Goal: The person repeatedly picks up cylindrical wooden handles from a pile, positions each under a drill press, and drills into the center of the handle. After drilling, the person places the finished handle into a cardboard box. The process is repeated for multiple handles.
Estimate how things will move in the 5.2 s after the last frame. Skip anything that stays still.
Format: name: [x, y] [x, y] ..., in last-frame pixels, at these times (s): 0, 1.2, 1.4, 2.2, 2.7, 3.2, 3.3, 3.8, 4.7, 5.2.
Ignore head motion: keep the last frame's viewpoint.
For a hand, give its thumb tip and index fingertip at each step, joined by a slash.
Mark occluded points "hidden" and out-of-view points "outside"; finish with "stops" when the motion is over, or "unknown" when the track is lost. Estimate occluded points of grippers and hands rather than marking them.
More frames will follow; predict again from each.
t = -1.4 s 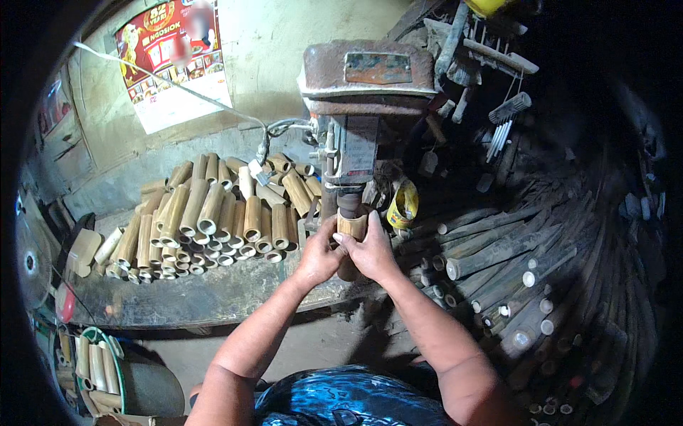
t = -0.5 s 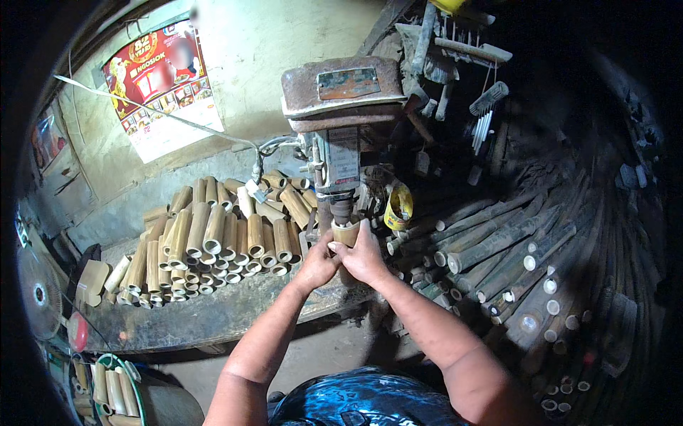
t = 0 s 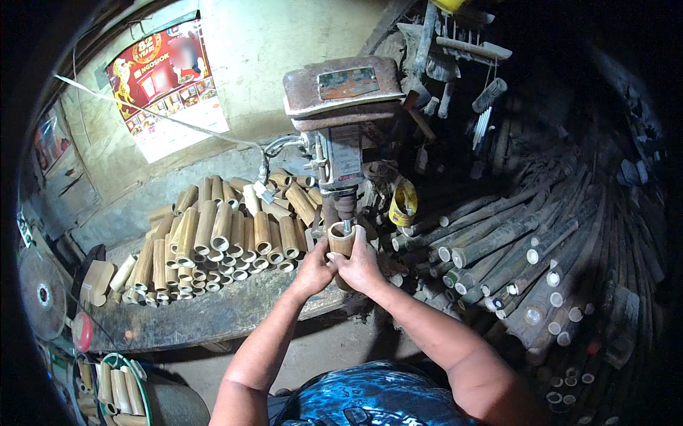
short bamboo tube: [343, 251] [343, 242] [352, 246] [346, 242] [345, 256] [348, 242] [351, 245] [341, 266] [349, 256] [341, 240]
left hand: [338, 260]/[335, 237] [341, 252]/[336, 228] [353, 255]/[348, 226] [347, 250]/[342, 225] [344, 269]/[341, 243] [347, 253]/[344, 227] [349, 258]/[347, 232] [342, 279]/[333, 253] [359, 256]/[348, 238] [346, 235]/[335, 210]
right hand: [331, 254]/[351, 228] [327, 242]/[349, 225] [337, 243]/[357, 223] [333, 239]/[352, 223] [332, 259]/[353, 236] [334, 238]/[354, 221] [337, 244]/[356, 223] [326, 269]/[343, 247] [348, 261]/[349, 241] [341, 241]/[346, 223]

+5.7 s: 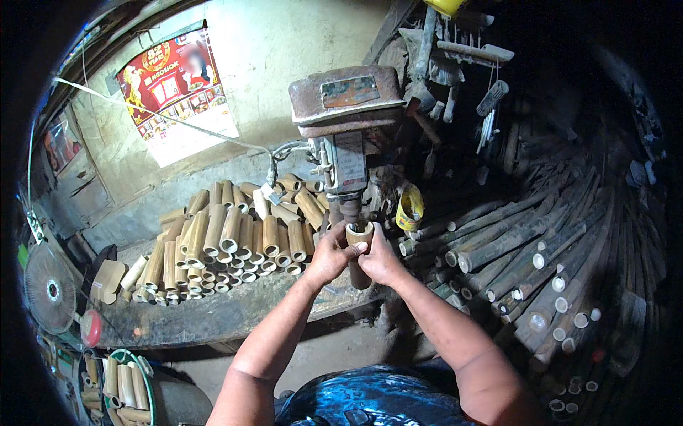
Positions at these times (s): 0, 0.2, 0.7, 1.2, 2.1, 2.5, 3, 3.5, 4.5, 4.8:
short bamboo tube: [360, 251] [351, 254] [353, 246] [349, 258] [350, 251] [343, 241] [352, 257] [344, 246] [356, 249] [350, 255]
left hand: [364, 246]/[359, 225] [357, 254]/[350, 228] [356, 242]/[351, 221] [352, 260]/[346, 234] [355, 254]/[351, 228] [348, 241]/[346, 224] [356, 259]/[352, 237] [347, 249]/[345, 229] [357, 242]/[356, 224] [354, 255]/[349, 230]
right hand: [362, 250]/[365, 226] [354, 259]/[358, 231] [352, 246]/[360, 229] [349, 262]/[357, 242] [345, 260]/[361, 233] [338, 248]/[355, 224] [347, 264]/[366, 235] [341, 253]/[359, 227] [350, 242]/[362, 226] [346, 257]/[357, 233]

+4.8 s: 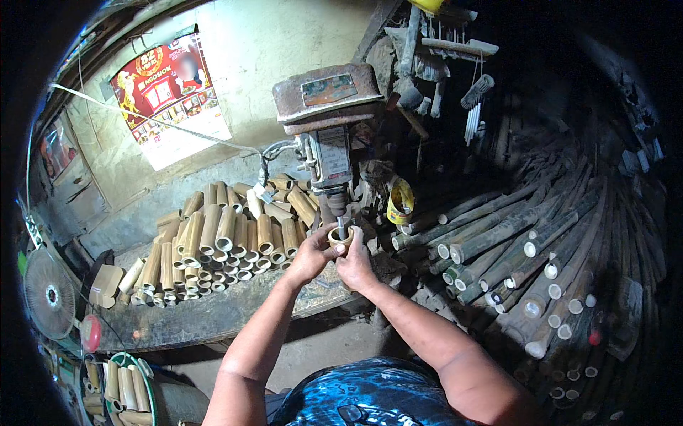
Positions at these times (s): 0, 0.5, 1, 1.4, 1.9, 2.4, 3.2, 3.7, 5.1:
short bamboo tube: [341, 248] [347, 290] [397, 284] [405, 292] [404, 293] [388, 304] [357, 327] [109, 363] hidden
left hand: [345, 248]/[340, 225] [317, 280]/[308, 260] [288, 361]/[282, 354] [295, 370]/[289, 362] [296, 371]/[290, 363] [310, 354]/[297, 333] [358, 344]/[336, 318] [77, 361]/[76, 349] [196, 304]/[202, 297]
right hand: [338, 251]/[348, 227] [335, 274]/[341, 256] [390, 302]/[387, 272] [398, 312]/[396, 278] [396, 312]/[399, 277] [405, 288]/[408, 275] [385, 306]/[369, 319] [370, 320]/[368, 314] [348, 323]/[354, 303]

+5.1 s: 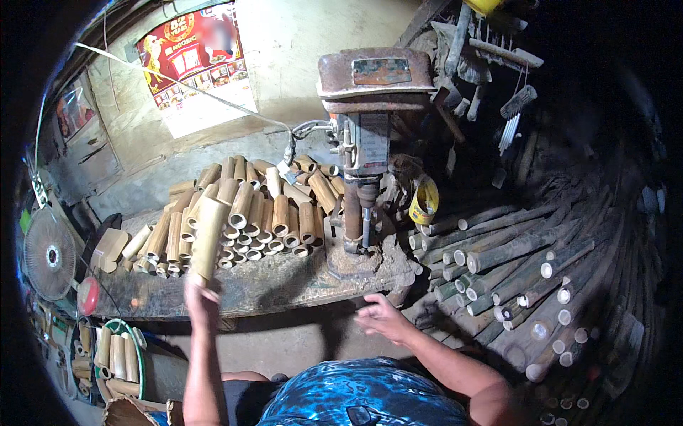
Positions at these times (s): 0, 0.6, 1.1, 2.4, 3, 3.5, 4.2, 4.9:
short bamboo tube: [208, 241] [356, 283] [365, 235] [362, 230] [361, 240] [370, 239] [370, 234] [366, 232]
left hand: [201, 280]/[208, 274] [361, 312]/[355, 290] [361, 251]/[354, 222] [357, 244]/[352, 213] [355, 257]/[351, 226] [363, 251]/[361, 221] [362, 247]/[359, 219] [362, 249]/[356, 219]
right hand: [357, 319]/[364, 298] [348, 286]/[361, 266] [356, 243]/[375, 212] [350, 238]/[379, 212] [350, 250]/[376, 225] [357, 247]/[384, 224] [357, 242]/[386, 219] [356, 241]/[383, 218]

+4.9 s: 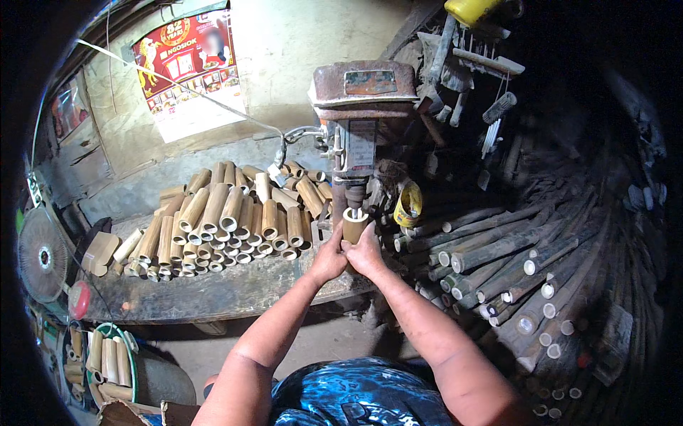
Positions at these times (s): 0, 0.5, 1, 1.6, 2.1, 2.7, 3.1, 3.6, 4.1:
short bamboo tube: [353, 234] [347, 245] [357, 239] [348, 237] [352, 248] [370, 317] [351, 255] [347, 234] [358, 241]
left hand: [350, 250]/[343, 222] [341, 265]/[335, 235] [353, 252]/[352, 226] [344, 255]/[339, 227] [346, 262]/[345, 233] [362, 329]/[368, 301] [356, 269]/[343, 243] [347, 248]/[338, 217] [353, 253]/[350, 227]
right hand: [344, 243]/[369, 220] [337, 256]/[365, 231] [344, 247]/[369, 225] [338, 245]/[367, 221] [339, 254]/[367, 233] [362, 291]/[354, 297] [343, 262]/[351, 241] [337, 240]/[352, 217] [348, 248]/[364, 224]

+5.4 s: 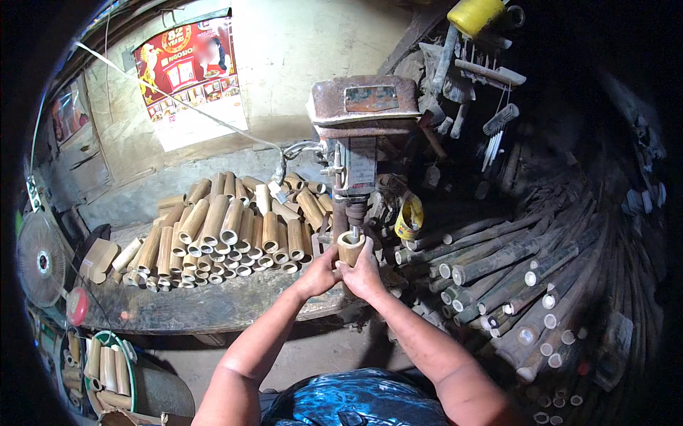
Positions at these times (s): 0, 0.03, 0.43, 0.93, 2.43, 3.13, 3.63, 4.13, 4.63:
left hand: [345, 270]/[347, 246] [345, 269]/[346, 245] [353, 259]/[354, 236] [344, 272]/[346, 246] [340, 267]/[338, 241] [344, 265]/[344, 240] [344, 274]/[339, 247] [336, 273]/[332, 248] [348, 262]/[347, 238]
right hand: [338, 262]/[360, 238] [337, 261]/[359, 237] [344, 253]/[373, 228] [338, 267]/[361, 242] [334, 261]/[362, 236] [341, 257]/[372, 235] [336, 268]/[365, 241] [333, 264]/[356, 239] [343, 253]/[370, 230]

